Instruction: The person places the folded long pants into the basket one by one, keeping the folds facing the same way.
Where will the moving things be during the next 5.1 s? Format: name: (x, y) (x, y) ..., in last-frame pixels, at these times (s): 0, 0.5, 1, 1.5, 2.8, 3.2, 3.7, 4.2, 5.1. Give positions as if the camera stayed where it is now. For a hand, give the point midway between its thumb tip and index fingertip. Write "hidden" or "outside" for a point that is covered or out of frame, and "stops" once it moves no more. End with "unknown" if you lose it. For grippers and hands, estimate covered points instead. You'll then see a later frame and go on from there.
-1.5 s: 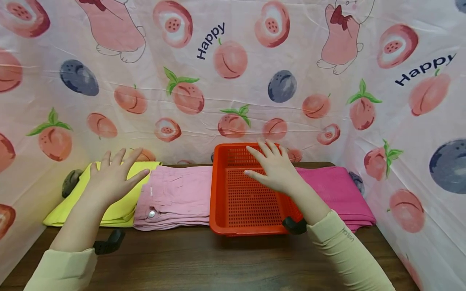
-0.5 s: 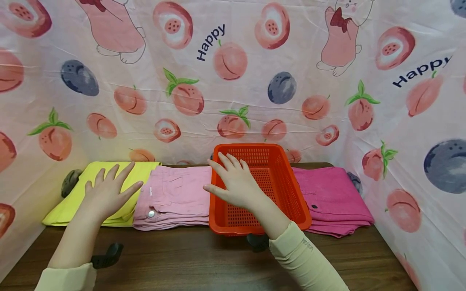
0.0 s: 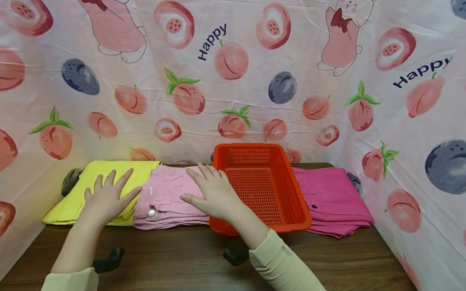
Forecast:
left hand: (130, 177) (131, 185) (133, 189) (140, 190) (152, 193) (154, 195) (152, 195) (148, 193) (142, 189)
right hand: (177, 182) (153, 196) (149, 204) (158, 211) (176, 208) (180, 206) stops

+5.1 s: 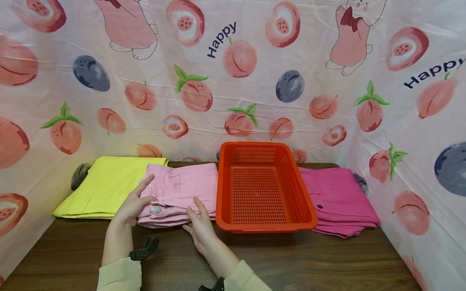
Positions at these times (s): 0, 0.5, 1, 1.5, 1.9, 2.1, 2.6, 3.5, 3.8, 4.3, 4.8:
light pink folded pants: (182, 191) (179, 191) (174, 188) (169, 185) (165, 182) (162, 180) (158, 175) (174, 168) (182, 167) (200, 167) (219, 167)
left hand: (149, 185) (147, 185) (140, 182) (134, 178) (127, 177) (124, 176) (118, 173) (136, 165) (144, 165) (162, 165) (182, 164)
right hand: (184, 201) (181, 202) (176, 201) (171, 198) (168, 195) (166, 193) (165, 188) (184, 177) (191, 176) (208, 175) (228, 173)

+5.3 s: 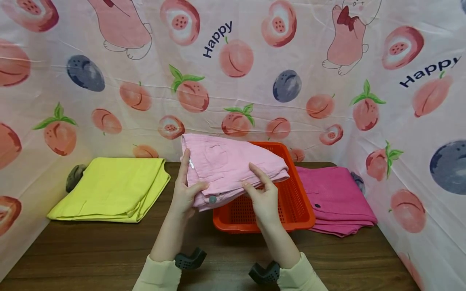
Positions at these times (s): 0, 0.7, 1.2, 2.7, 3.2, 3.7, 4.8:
light pink folded pants: (229, 168) (235, 168) (237, 168) (243, 178) (248, 183) (250, 175) (261, 171)
left hand: (191, 166) (197, 167) (198, 167) (195, 168) (198, 170) (187, 162) (208, 162)
right hand: (238, 173) (258, 170) (272, 172) unknown

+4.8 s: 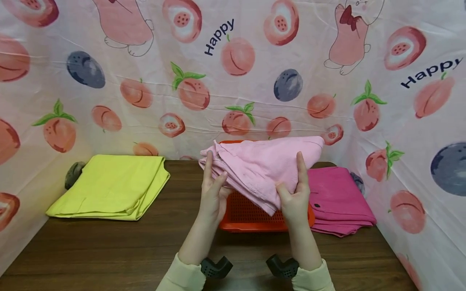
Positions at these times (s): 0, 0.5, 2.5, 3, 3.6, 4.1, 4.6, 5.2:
light pink folded pants: (262, 170) (256, 169) (252, 189) (255, 192) (257, 189) (259, 190) (257, 186) (258, 184)
left hand: (208, 161) (212, 163) (198, 160) (206, 160) (208, 159) (211, 161) (217, 158) (225, 161)

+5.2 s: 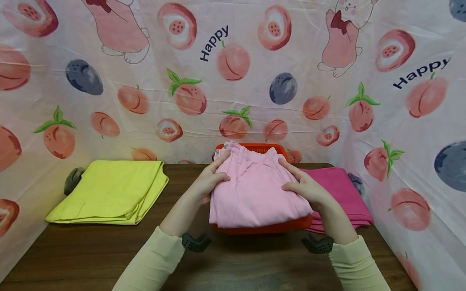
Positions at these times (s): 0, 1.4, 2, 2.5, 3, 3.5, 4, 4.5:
light pink folded pants: (257, 187) (261, 177) (262, 178) (260, 182) (260, 180) (257, 185) (257, 187) (257, 192)
left hand: (224, 165) (228, 157) (231, 159) (232, 163) (234, 162) (232, 167) (232, 169) (230, 171)
right hand: (271, 172) (276, 166) (274, 167) (271, 170) (268, 169) (265, 173) (265, 175) (265, 179)

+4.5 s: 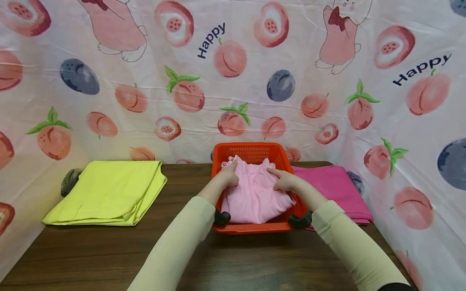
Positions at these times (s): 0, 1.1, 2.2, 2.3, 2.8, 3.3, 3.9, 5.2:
left hand: (228, 171) (233, 179) (230, 191) (230, 191) (238, 178) (239, 172) (237, 177) (237, 176)
right hand: (263, 179) (261, 182) (265, 208) (265, 208) (254, 180) (246, 172) (247, 177) (249, 179)

